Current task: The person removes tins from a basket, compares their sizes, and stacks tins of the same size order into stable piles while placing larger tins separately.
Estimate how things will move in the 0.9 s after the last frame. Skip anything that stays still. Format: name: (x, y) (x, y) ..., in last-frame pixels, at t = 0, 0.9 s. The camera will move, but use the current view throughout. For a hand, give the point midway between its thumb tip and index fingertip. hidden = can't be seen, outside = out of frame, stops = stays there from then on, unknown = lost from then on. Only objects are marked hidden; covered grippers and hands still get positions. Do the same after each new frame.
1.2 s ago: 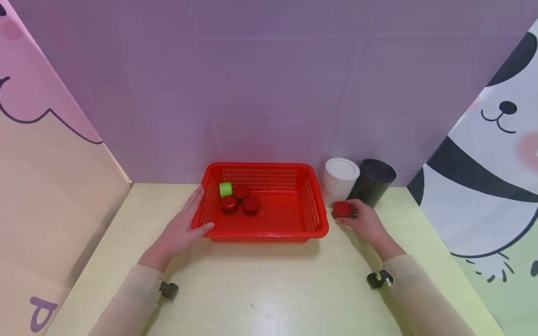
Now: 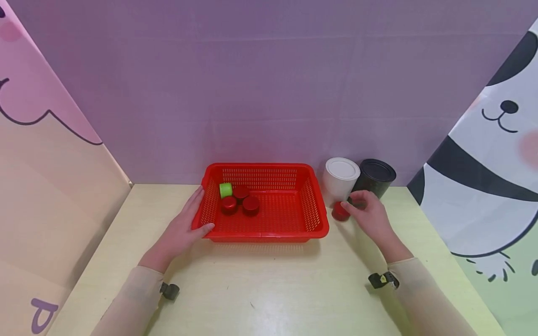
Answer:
right hand: (354, 198) (316, 177)

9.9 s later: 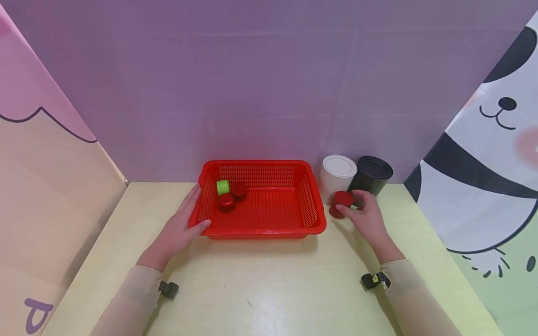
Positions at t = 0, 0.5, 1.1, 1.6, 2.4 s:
right hand: (352, 198) (358, 188) (335, 180) (312, 175) (273, 173)

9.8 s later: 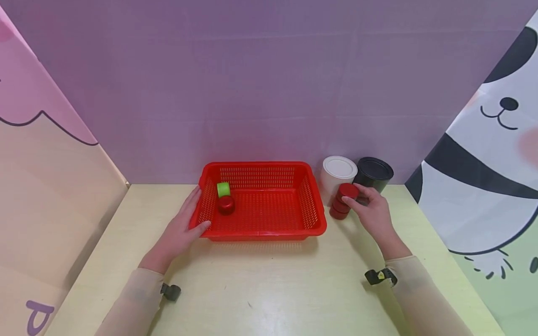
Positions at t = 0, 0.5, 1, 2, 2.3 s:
right hand: (356, 189) (355, 191) (356, 191) (344, 180) (322, 180)

